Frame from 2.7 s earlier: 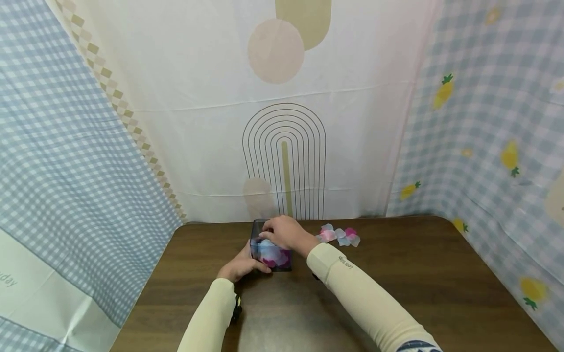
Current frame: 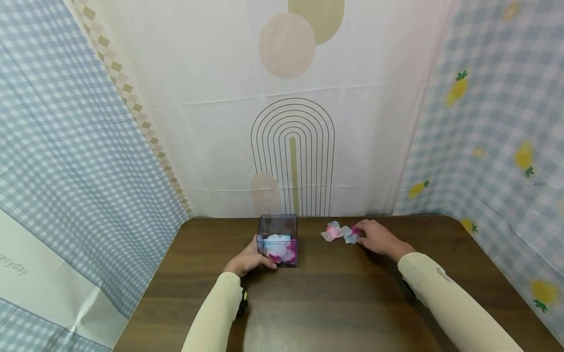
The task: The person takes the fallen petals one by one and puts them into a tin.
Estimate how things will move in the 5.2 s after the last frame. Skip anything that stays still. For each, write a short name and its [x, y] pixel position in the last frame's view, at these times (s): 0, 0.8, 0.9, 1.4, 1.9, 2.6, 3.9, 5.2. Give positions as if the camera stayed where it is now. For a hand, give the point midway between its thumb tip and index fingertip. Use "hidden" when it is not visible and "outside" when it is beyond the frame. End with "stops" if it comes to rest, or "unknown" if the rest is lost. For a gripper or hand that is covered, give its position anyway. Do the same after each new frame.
magenta petal: [357, 232] [359, 233] [359, 233] [356, 226] [341, 222] [318, 234] [280, 225] [273, 230]
right hand: [357, 234] [359, 235] [359, 235] [358, 227] [343, 225] [320, 234] [282, 226] [277, 229]

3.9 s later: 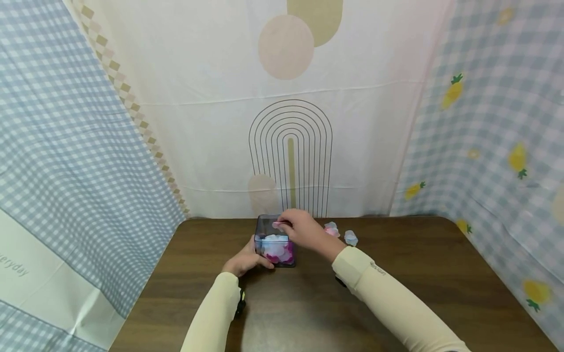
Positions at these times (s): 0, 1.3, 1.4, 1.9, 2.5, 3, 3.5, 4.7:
magenta petal: [277, 225] [270, 230] [270, 230] [269, 231] [269, 234] stops
right hand: [279, 227] [274, 229] [273, 230] [271, 230] [270, 230] [270, 229] [270, 229] [295, 218]

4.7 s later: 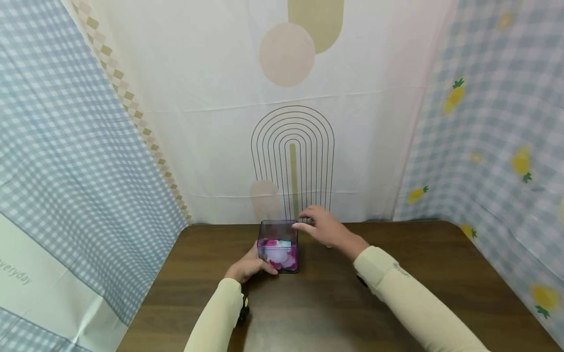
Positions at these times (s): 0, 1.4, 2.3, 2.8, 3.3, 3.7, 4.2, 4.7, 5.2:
pale blue petal: [355, 243] [355, 243] [353, 244] [351, 242] [351, 242] [352, 241] [339, 229] [326, 240] [310, 236]
right hand: [297, 223] [364, 241] [354, 245] [354, 246] [355, 245] [354, 243] [339, 231] [328, 240] [313, 238]

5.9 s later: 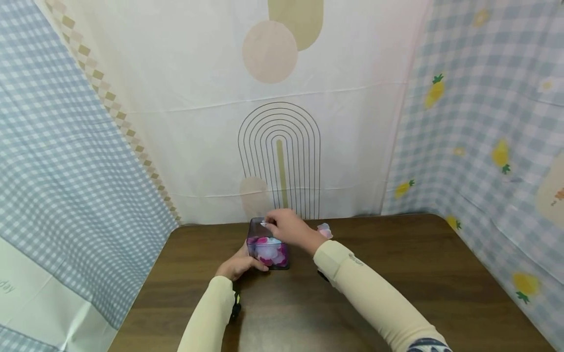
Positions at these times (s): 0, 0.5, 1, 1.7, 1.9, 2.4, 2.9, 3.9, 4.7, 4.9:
pale blue petal: [264, 224] [262, 231] [262, 232] [265, 236] [266, 237] [269, 240] stops
right hand: [267, 226] [264, 232] [263, 233] [263, 232] [263, 233] [264, 233] [263, 233] [263, 232] [281, 216] [307, 218]

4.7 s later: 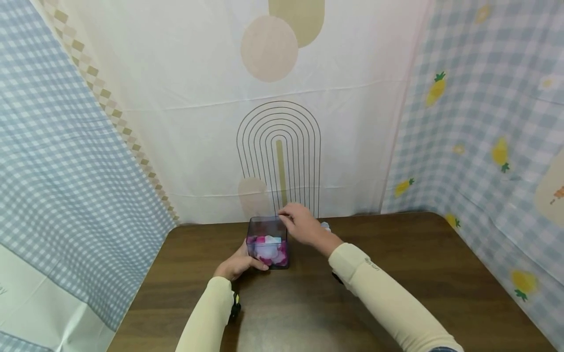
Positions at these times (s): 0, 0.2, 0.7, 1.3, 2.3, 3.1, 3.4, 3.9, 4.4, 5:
pink petal: [322, 233] [322, 233] [322, 233] [322, 233] [319, 231] [319, 230] [320, 229] [318, 227] [310, 229] [299, 233]
right hand: [281, 216] [307, 217] [337, 225] [328, 232] [322, 235] [326, 235] [327, 235] [325, 234] [315, 234] [303, 238]

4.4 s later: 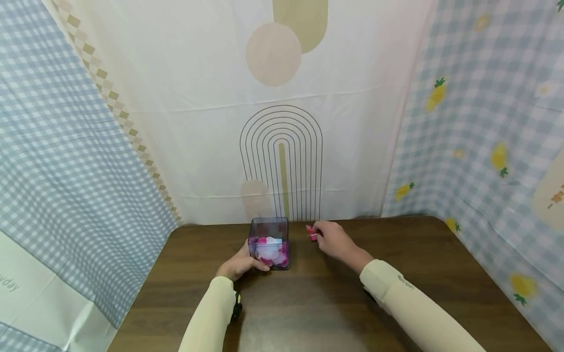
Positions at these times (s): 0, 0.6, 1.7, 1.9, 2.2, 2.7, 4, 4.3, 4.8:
pink petal: [311, 231] [300, 234] [295, 227] [287, 222] [275, 220] [265, 226] [262, 231] stops
right hand: [316, 235] [304, 240] [299, 232] [291, 227] [278, 225] [271, 231] stops

